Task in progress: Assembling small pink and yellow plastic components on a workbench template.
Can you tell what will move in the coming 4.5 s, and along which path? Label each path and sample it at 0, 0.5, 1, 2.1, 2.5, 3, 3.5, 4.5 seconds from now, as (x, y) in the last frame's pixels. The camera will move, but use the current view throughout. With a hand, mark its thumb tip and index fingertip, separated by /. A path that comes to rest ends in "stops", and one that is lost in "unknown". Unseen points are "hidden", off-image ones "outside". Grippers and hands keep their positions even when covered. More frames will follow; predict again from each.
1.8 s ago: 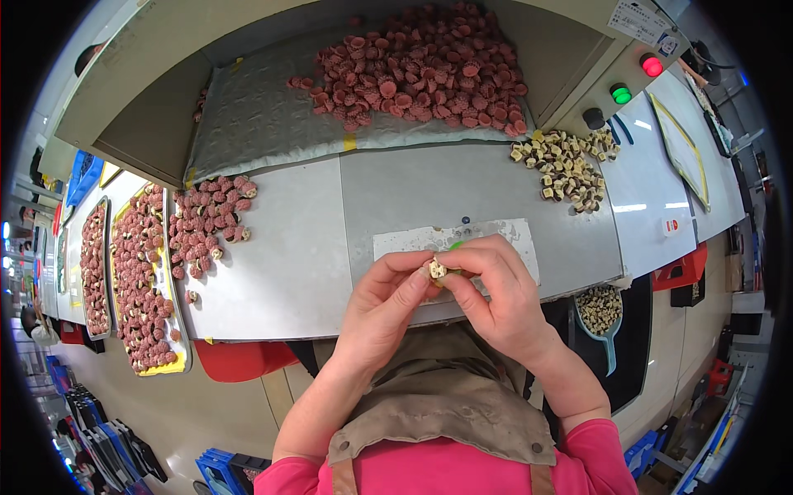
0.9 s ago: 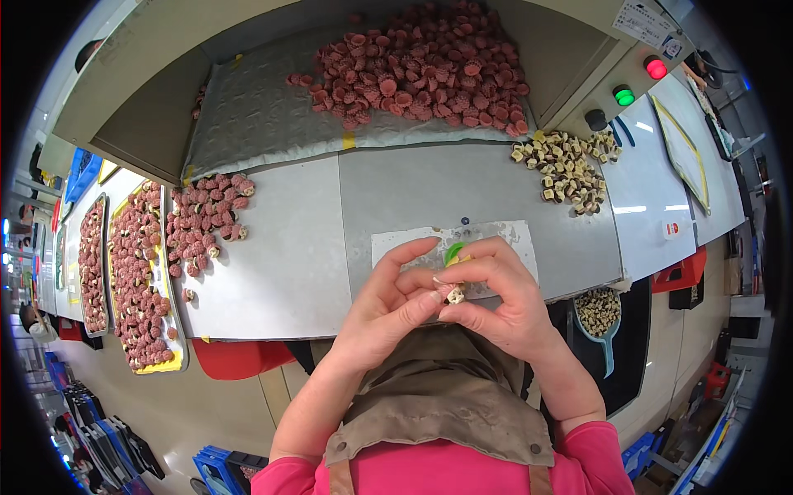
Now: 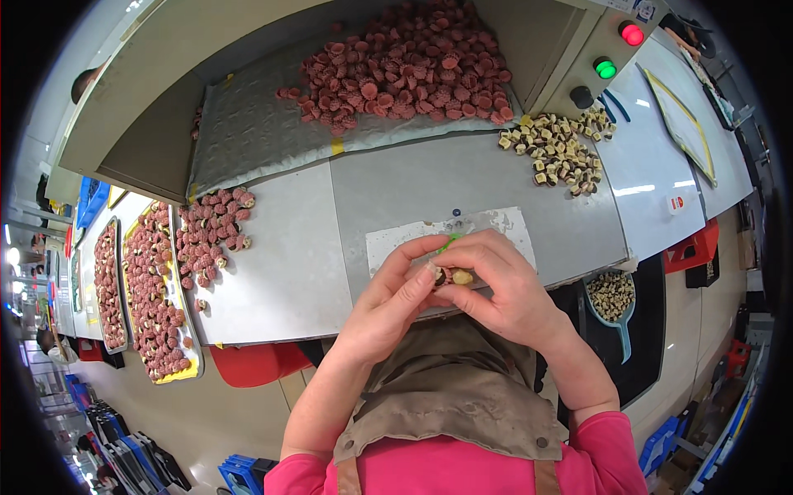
pink plastic cap: hidden hidden hidden hidden (378, 251) (407, 255) stops
left hand: (426, 263)/(440, 238) (426, 264)/(441, 241) (234, 282)/(234, 269) (370, 123)/(358, 111) (383, 254)/(387, 231) (384, 253)/(407, 235) (388, 250)/(409, 231) (400, 261)/(413, 236)
right hand: (447, 294)/(443, 261) (452, 288)/(444, 266) (525, 223)/(519, 198) (535, 215)/(532, 193) (542, 219)/(540, 193) (545, 218)/(546, 201) (547, 216)/(545, 201) (472, 264)/(456, 250)

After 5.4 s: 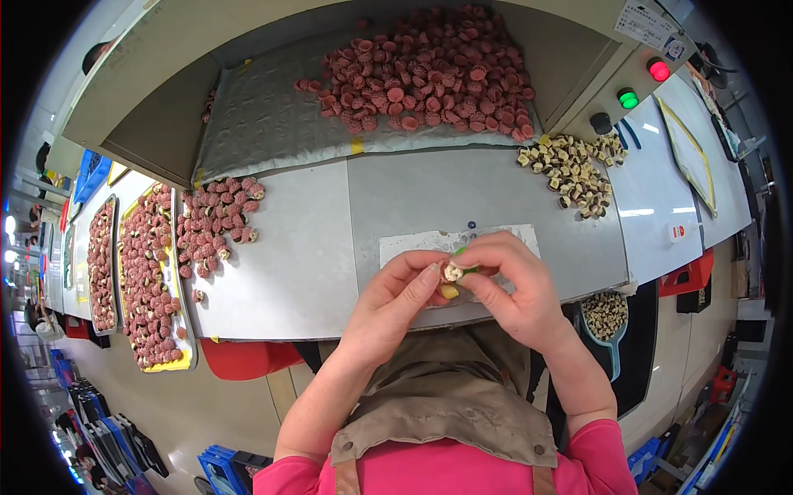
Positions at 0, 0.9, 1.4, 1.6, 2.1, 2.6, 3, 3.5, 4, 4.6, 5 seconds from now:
pink plastic cap: (445, 270) (460, 292) (467, 302) (467, 299) (467, 290) (470, 292) hidden hidden hidden hidden hidden
cream and brown plastic piece: (454, 272) (462, 297) (468, 306) (472, 304) (460, 289) (463, 290) hidden hidden hidden hidden hidden
cream and brown plastic piece: hidden hidden hidden hidden hidden hidden (565, 182) (560, 201) (552, 224) (506, 254) hidden
left hand: (429, 268)/(446, 258) (447, 293)/(447, 247) (458, 302)/(455, 253) (470, 294)/(469, 251) (453, 280)/(459, 249) (462, 287)/(462, 256) (157, 300)/(155, 291) (343, 147)/(341, 126) (362, 138)/(356, 131) (407, 265)/(423, 248) (412, 267)/(424, 249)
right hand: (469, 279)/(463, 259) (454, 319)/(456, 285) (462, 325)/(463, 294) (469, 323)/(469, 290) (478, 305)/(468, 277) (480, 304)/(466, 284) (567, 196)/(567, 179) (559, 209)/(563, 197) (554, 236)/(559, 220) (520, 261)/(520, 244) (480, 273)/(473, 260)

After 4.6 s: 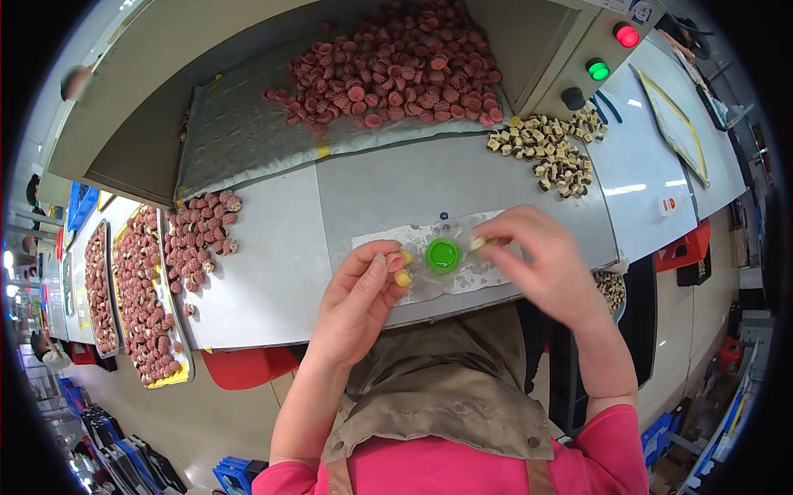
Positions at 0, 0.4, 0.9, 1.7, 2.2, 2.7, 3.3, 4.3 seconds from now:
pink plastic cap: (394, 261) (397, 261) (396, 263) (398, 264) (403, 262) (416, 268) (417, 282) (427, 280)
cream and brown plastic piece: (477, 244) hidden hidden (404, 265) (409, 264) (421, 272) (421, 286) (419, 278)
left hand: (375, 263)/(391, 245) (381, 264)/(394, 245) (376, 266)/(392, 246) (381, 264)/(397, 248) (395, 278)/(393, 257) (408, 283)/(406, 263) (404, 286)/(397, 238) (407, 274)/(418, 244)
right hand: (492, 250)/(491, 232) (453, 265)/(444, 252) (460, 268)/(447, 256) (422, 275)/(414, 256) (421, 274)/(418, 254) (434, 283)/(430, 265) (422, 304)/(415, 270) (438, 294)/(427, 268)

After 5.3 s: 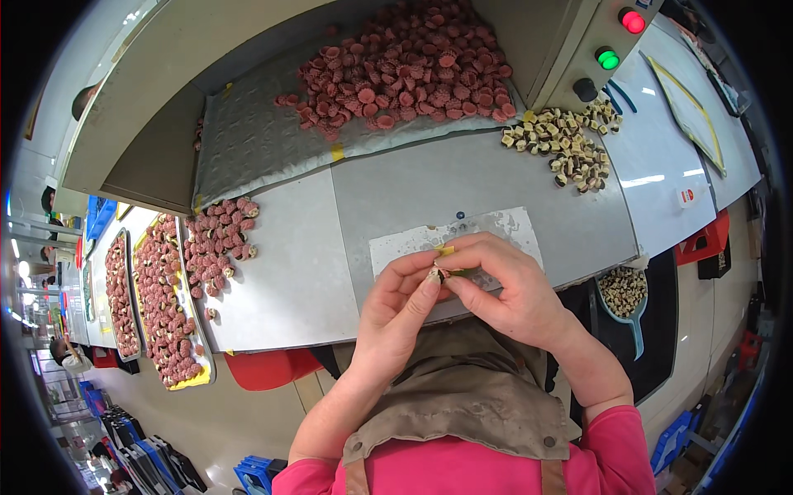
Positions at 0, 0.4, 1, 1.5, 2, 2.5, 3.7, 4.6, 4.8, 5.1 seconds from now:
cream and brown plastic piece: (436, 272) (414, 270) hidden hidden hidden hidden hidden hidden hidden hidden
cream and brown plastic piece: hidden hidden hidden hidden hidden hidden hidden (496, 176) (496, 174) (458, 244)
left hand: (432, 280)/(436, 252) (416, 279)/(420, 255) (182, 339)/(173, 332) (175, 318)/(165, 309) (162, 308)/(156, 302) (172, 304)/(159, 290) (297, 171)/(297, 155) (376, 261)/(392, 233) stops
right hand: (460, 284)/(449, 265) (443, 282)/(426, 262) (589, 198)/(582, 175) (588, 197)/(583, 178) (591, 195)/(586, 175) (585, 198)/(580, 180) (515, 146)/(514, 133) (510, 184)/(501, 167) (507, 178)/(502, 165) (476, 246)/(468, 231)

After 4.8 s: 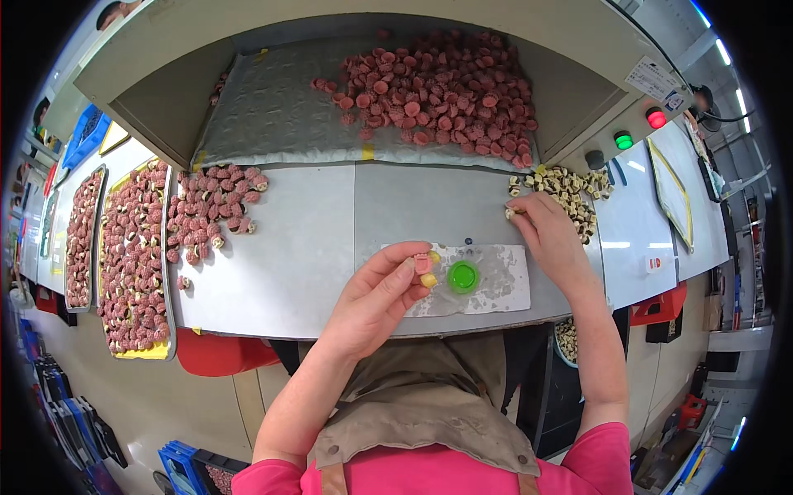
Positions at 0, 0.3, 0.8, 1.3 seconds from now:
cream and brown plastic piece: (511, 213) (474, 265) hidden hidden
left hand: (402, 266)/(418, 244) (406, 268)/(419, 245) (416, 277)/(426, 250) (421, 282)/(432, 257)
right hand: (519, 218)/(517, 206) (489, 270)/(485, 256) (474, 290)/(464, 277) (472, 282)/(465, 268)

